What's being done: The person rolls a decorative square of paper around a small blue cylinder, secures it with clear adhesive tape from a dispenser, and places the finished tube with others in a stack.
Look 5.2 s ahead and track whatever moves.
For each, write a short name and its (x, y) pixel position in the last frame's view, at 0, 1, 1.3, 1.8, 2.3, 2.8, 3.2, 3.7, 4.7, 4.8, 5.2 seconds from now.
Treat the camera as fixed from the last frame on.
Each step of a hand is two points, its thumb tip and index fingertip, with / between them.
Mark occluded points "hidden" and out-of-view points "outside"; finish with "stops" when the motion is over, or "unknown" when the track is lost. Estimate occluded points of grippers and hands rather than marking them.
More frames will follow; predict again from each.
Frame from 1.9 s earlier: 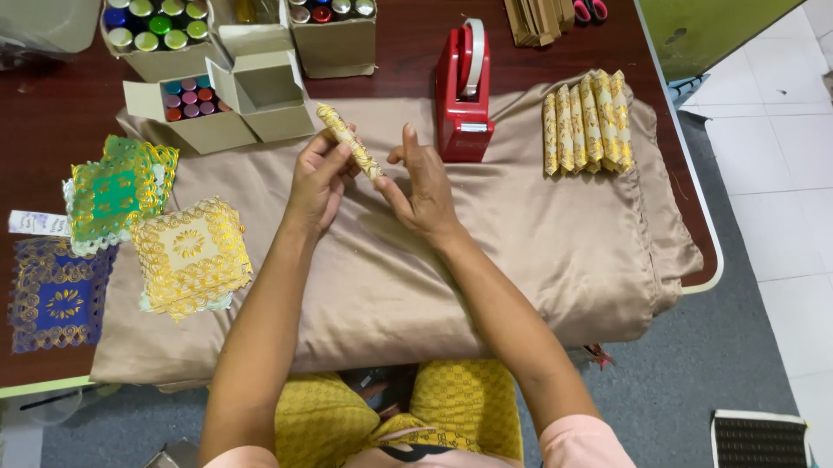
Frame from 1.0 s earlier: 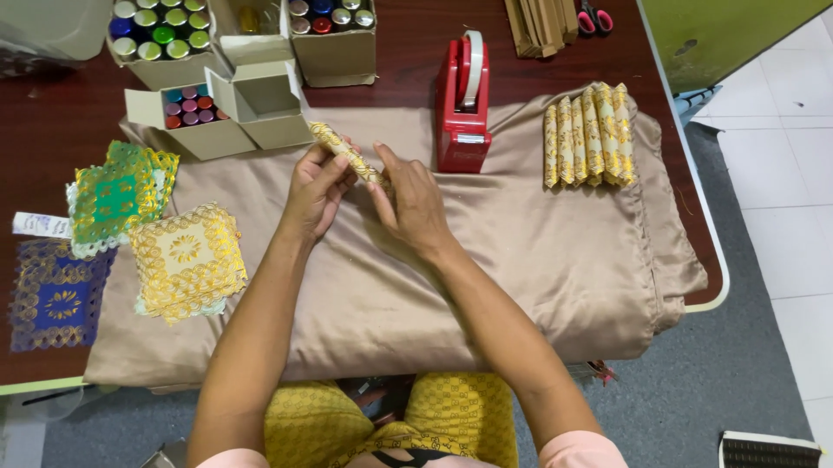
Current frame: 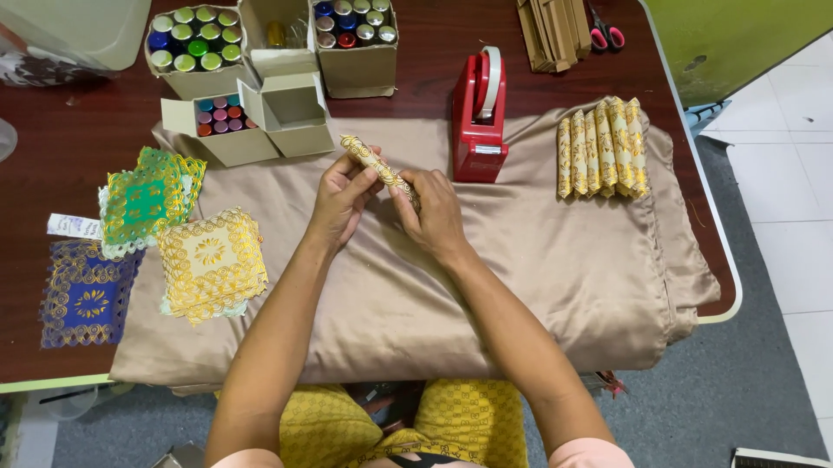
left hand: (377, 169)/(376, 147) (389, 170)/(383, 149) (380, 166)/(382, 152) (386, 170)/(385, 156) (385, 169)/(383, 153) (383, 168)/(381, 150) (389, 175)/(385, 152) (389, 176)/(386, 154) (377, 171)/(354, 162) (375, 168)/(359, 147) (385, 172)/(378, 152)
right hand: (392, 191)/(398, 176) (391, 191)/(401, 179) (393, 189)/(403, 178) (392, 190)/(400, 179) (392, 191)/(400, 179) (392, 189)/(400, 178) (393, 188)/(400, 179) (392, 190)/(399, 181) (318, 287)/(274, 189) (333, 227)/(316, 154) (401, 198)/(411, 174)

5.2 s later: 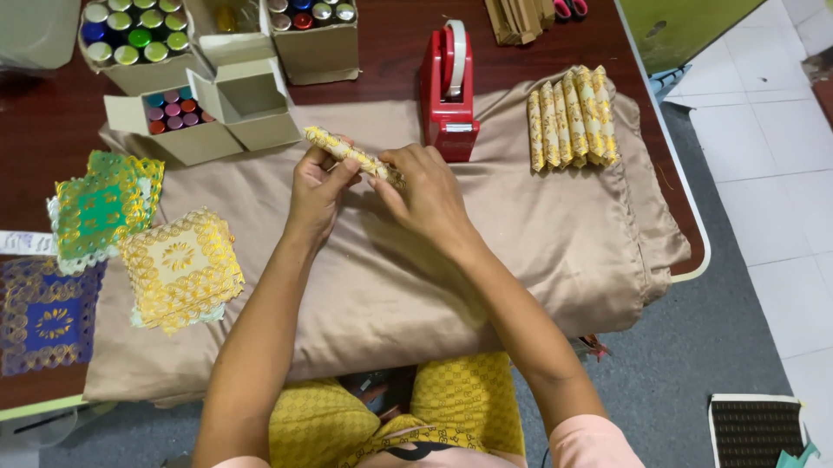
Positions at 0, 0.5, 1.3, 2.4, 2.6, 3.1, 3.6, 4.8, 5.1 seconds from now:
gold patterned paper-wrapped tube: (351, 155) (448, 159) (508, 119) (510, 132) stops
cream and gold paper square: (180, 259) (180, 259) (180, 259) (180, 259) (180, 259) (185, 255) (185, 257) (372, 200) (373, 196)
left hand: (356, 159)/(347, 139) (379, 175)/(377, 141) (371, 165)/(376, 149) (230, 241)/(230, 211) (176, 296)/(160, 271) (185, 298)/(187, 291) (199, 295)/(204, 284) (347, 209)/(341, 206) (343, 199)/(337, 197)
right hand: (374, 184)/(382, 159) (459, 189)/(467, 172) (503, 150)/(521, 142) (287, 241)/(288, 234) (229, 269)/(214, 256) (231, 295)/(226, 276) (246, 270)/(250, 263) (392, 181)/(384, 152) (394, 180)/(390, 149)

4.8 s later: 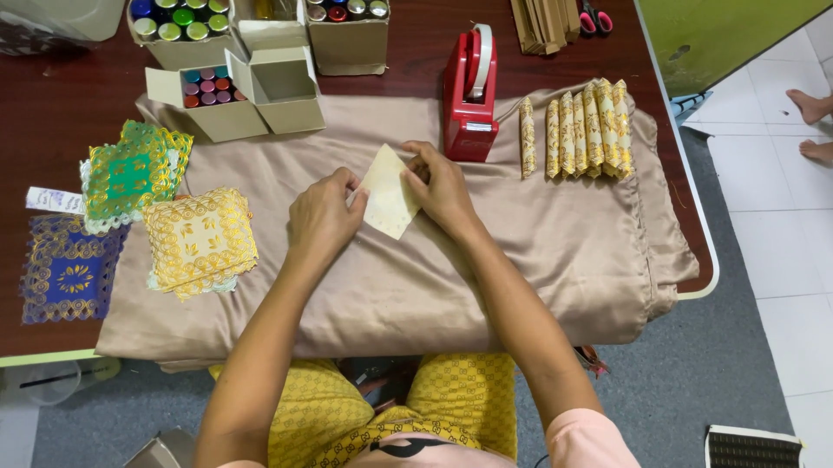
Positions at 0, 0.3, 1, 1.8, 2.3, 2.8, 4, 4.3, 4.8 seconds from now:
small glass vial with blue cap: (191, 77) (191, 77) (191, 77) (191, 77) (191, 77) (191, 77) hidden hidden (144, 22)
left hand: (362, 198)/(356, 195) (359, 188)/(353, 187) (388, 199)/(389, 172) (392, 195)/(387, 167) (390, 196)/(387, 168) (384, 181)/(377, 155) (189, 85)/(163, 65) (206, 74)/(166, 67) (119, 4)/outside
right hand: (407, 175)/(403, 147) (410, 175)/(408, 144) (410, 170)/(406, 149) (406, 175)/(402, 157) (433, 150)/(432, 146) (421, 158)/(420, 153) (412, 166)/(412, 158) stops

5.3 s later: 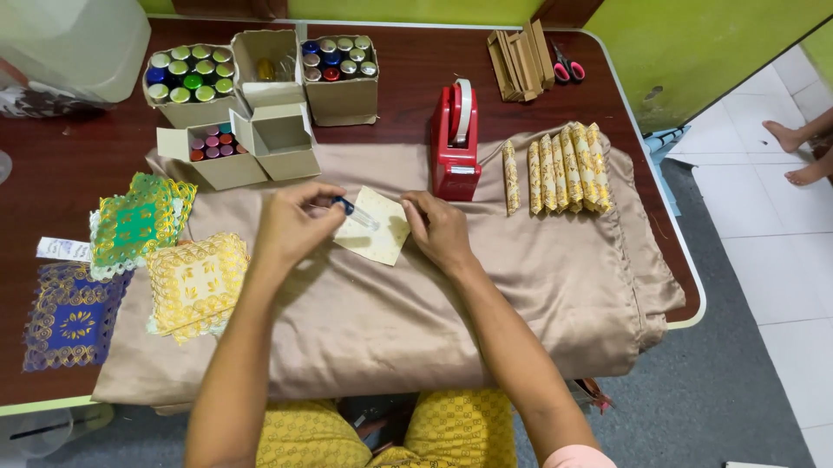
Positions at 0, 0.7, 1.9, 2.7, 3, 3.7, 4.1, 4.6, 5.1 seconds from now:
small glass vial with blue cap: (355, 213) (374, 212) (376, 211) (355, 202) (343, 198) (297, 213) (366, 212) (366, 224) (364, 221)
left hand: (344, 211)/(346, 192) (361, 207)/(363, 190) (372, 206)/(367, 188) (346, 195)/(338, 174) (334, 192)/(325, 163) (287, 211)/(270, 181) (358, 215)/(348, 200) (358, 236)/(366, 216) (361, 231)/(362, 215)
right hand: (404, 204)/(402, 196) (374, 226)/(378, 207) (374, 227)/(380, 209) (386, 215)/(391, 193) (386, 216)/(387, 196) (410, 213)/(412, 188) (532, 237)/(541, 214) (776, 321)/(823, 320) outside

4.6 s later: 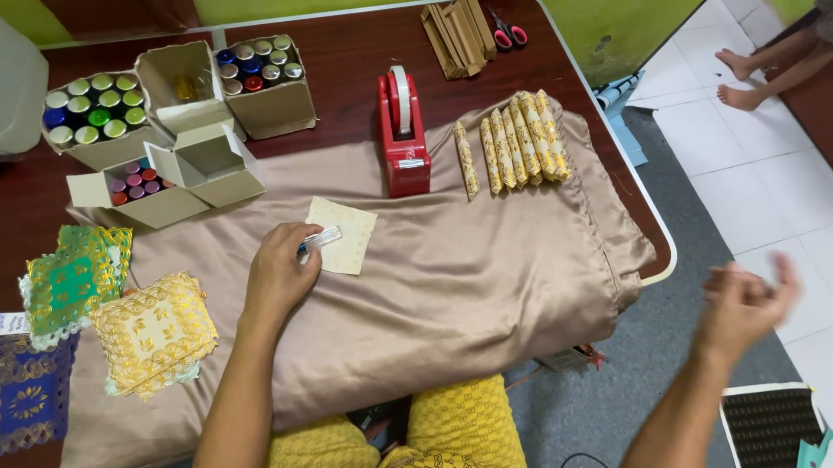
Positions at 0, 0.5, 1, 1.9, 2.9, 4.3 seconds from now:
small glass vial with blue cap: (319, 239) (317, 235) (328, 235) (339, 224) (324, 234) (323, 243)
left hand: (315, 251)/(319, 230) (317, 246)/(315, 228) (320, 245)/(324, 226) (329, 244)/(325, 210) (320, 251)/(319, 225) (325, 253)/(321, 238)
right hand: (743, 264)/(787, 256) (816, 291)/(813, 278) (474, 249)/(471, 229) (360, 228)/(355, 219) (349, 233)/(338, 229) (347, 243)/(341, 229)

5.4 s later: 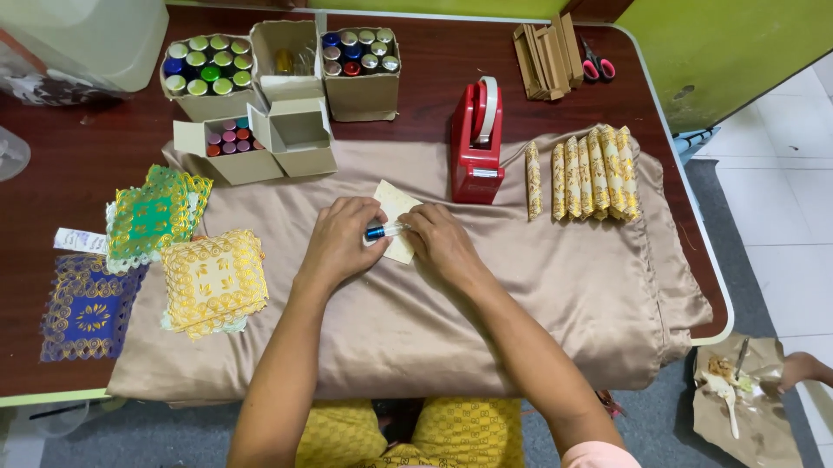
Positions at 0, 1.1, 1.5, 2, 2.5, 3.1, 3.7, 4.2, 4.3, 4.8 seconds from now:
left hand: (384, 241)/(382, 225) (364, 217)/(359, 207) (367, 217)/(367, 212) (364, 211)/(373, 195) (383, 232)/(384, 213) (371, 232)/(380, 206) (377, 236)/(380, 218) (381, 236)/(382, 216) (381, 236)/(383, 216) (375, 231)/(383, 215)
right hand: (407, 233)/(402, 220) (408, 233)/(403, 219) (409, 234)/(403, 222) (409, 231)/(405, 219) (411, 231)/(404, 215) (412, 231)/(406, 215) (406, 233)/(400, 221) (384, 269)/(396, 249) (386, 264)/(398, 248) (402, 248)/(409, 243)

